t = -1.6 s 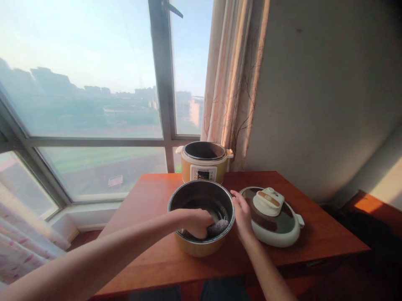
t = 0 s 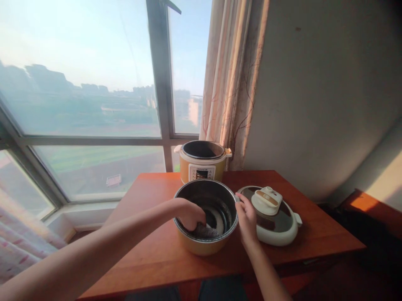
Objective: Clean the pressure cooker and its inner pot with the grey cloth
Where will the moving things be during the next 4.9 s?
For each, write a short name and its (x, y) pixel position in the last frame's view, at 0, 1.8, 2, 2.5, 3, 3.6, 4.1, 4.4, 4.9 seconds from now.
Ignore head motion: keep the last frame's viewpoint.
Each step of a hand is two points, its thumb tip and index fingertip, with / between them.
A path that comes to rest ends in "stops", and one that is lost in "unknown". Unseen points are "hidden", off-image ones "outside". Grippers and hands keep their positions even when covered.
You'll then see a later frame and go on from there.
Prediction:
golden inner pot: (205, 217) (201, 215) (200, 215) (197, 215) (197, 215) (198, 214) (187, 212) (189, 211) (196, 215)
grey patterned cloth: (204, 231) (195, 227) (200, 212) (227, 197) (253, 216) (272, 224) (234, 225) (221, 219) (194, 190)
left hand: (192, 226)/(199, 234) (179, 220)/(188, 230) (186, 214)/(197, 211) (220, 204)/(232, 190) (258, 251)/(274, 234) (220, 234)/(212, 242) (192, 235)/(196, 238) (186, 231)/(194, 231) (187, 245)/(192, 250)

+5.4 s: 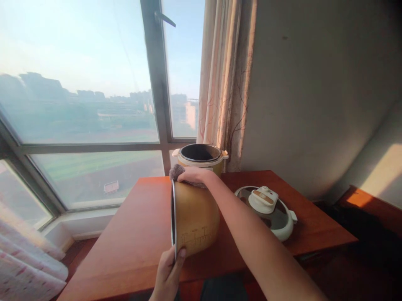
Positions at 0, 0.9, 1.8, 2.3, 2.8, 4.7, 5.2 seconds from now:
golden inner pot: (196, 217) (194, 219) (192, 218) (187, 219) (186, 219) hidden hidden
grey patterned cloth: (185, 176) (193, 190) (199, 217) (186, 180) (181, 176) (187, 182) (187, 187)
left hand: (185, 249)/(186, 261) (185, 245)/(192, 250) (190, 249)/(192, 251) (181, 235)/(188, 230) (185, 257)/(189, 244) unknown
right hand: (178, 179)/(181, 179) (183, 209)/(180, 183) (187, 253)/(186, 216) (173, 187)/(173, 180) (174, 179)/(177, 181) (177, 184)/(180, 186) (177, 197)/(178, 182)

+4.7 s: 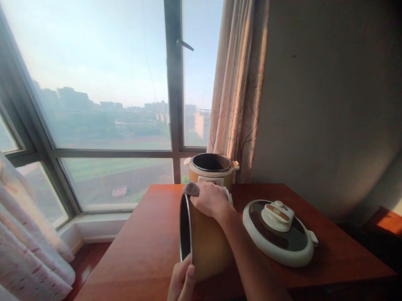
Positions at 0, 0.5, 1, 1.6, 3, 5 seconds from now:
golden inner pot: hidden hidden (201, 222) (201, 231) (198, 225) (199, 221)
grey patterned cloth: (201, 191) (202, 197) (214, 240) (206, 193) (200, 237) (204, 237)
right hand: (192, 193)/(193, 195) (192, 206)/(192, 191) (205, 271)/(201, 252) (202, 207)/(197, 190) (195, 280)/(187, 243) (197, 280)/(190, 246)

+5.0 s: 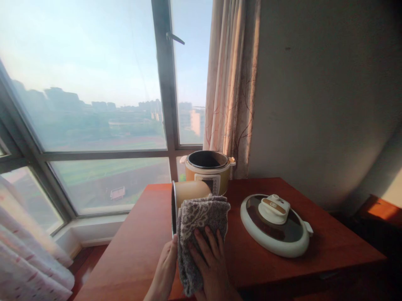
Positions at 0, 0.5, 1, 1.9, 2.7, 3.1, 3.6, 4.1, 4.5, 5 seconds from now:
golden inner pot: (196, 219) (199, 229) (195, 224) (196, 220) (194, 234) (193, 235) (196, 228) (196, 228) (193, 223) (193, 228)
grey patterned cloth: (201, 234) (196, 198) (186, 182) (195, 236) (185, 184) (184, 189) (196, 230) (194, 215) (183, 184) (191, 192)
left hand: (176, 235)/(186, 240) (177, 235)/(186, 240) (178, 255)/(183, 254) (167, 237)/(176, 239) (172, 260)/(177, 262) (169, 269)/(175, 276) (172, 248)/(180, 247) (175, 244)/(182, 255) (178, 255)/(182, 257) (188, 266)/(195, 258)
right hand: (196, 277)/(187, 244) (180, 219)/(181, 194) (178, 189)/(179, 187) (184, 281)/(176, 245) (177, 189)/(178, 189) (174, 198)/(176, 189) (185, 275)/(180, 234) (181, 248)/(177, 213) (172, 189)/(175, 187) (180, 207)/(179, 187)

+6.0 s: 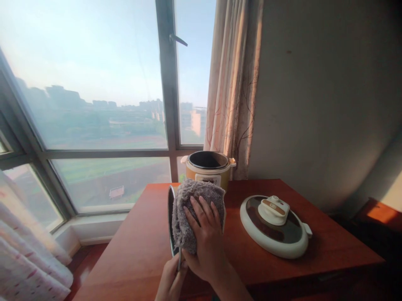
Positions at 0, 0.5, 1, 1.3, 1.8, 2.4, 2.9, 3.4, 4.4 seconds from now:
golden inner pot: (193, 226) (196, 220) (197, 230) (196, 221) (196, 223) (197, 216) (194, 225) (190, 216) (174, 217)
grey patterned cloth: (197, 212) (202, 234) (194, 190) (189, 182) (189, 183) (201, 231) (193, 197) (187, 183) (190, 236)
left hand: (186, 263)/(191, 263) (176, 244)/(182, 242) (178, 231)/(185, 239) (176, 247)/(184, 251) (178, 252)/(182, 263) (176, 232)/(186, 234) (178, 217)/(187, 211) (176, 242)/(177, 250) (156, 220)/(167, 209)
right hand: (185, 246)/(182, 210) (196, 276)/(186, 240) (184, 201)/(181, 190) (181, 182)/(185, 183) (181, 190)/(181, 185) (193, 267)/(186, 237) (181, 217)/(180, 193) (176, 192)/(178, 180) (178, 274)/(175, 245)

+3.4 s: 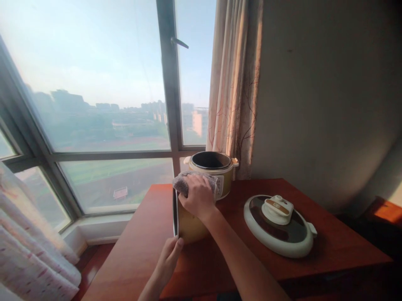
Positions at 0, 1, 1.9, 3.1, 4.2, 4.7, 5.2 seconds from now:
golden inner pot: (195, 216) (179, 216) (182, 224) (178, 224) (194, 222) (177, 222) (160, 221)
grey patterned cloth: (191, 183) (195, 235) (220, 213) (216, 219) (223, 216) (212, 228) (212, 233)
left hand: (182, 241)/(182, 250) (162, 220)/(171, 209) (160, 230)/(157, 217) (156, 230)/(157, 218) (182, 235)/(189, 235) (165, 230)/(170, 236) (145, 233)/(148, 241)
right hand: (180, 192)/(182, 180) (184, 272)/(181, 244) (219, 202)/(210, 203) (214, 225)/(212, 210) (221, 221)/(212, 213) (217, 213)/(203, 217) (220, 217)/(218, 215)

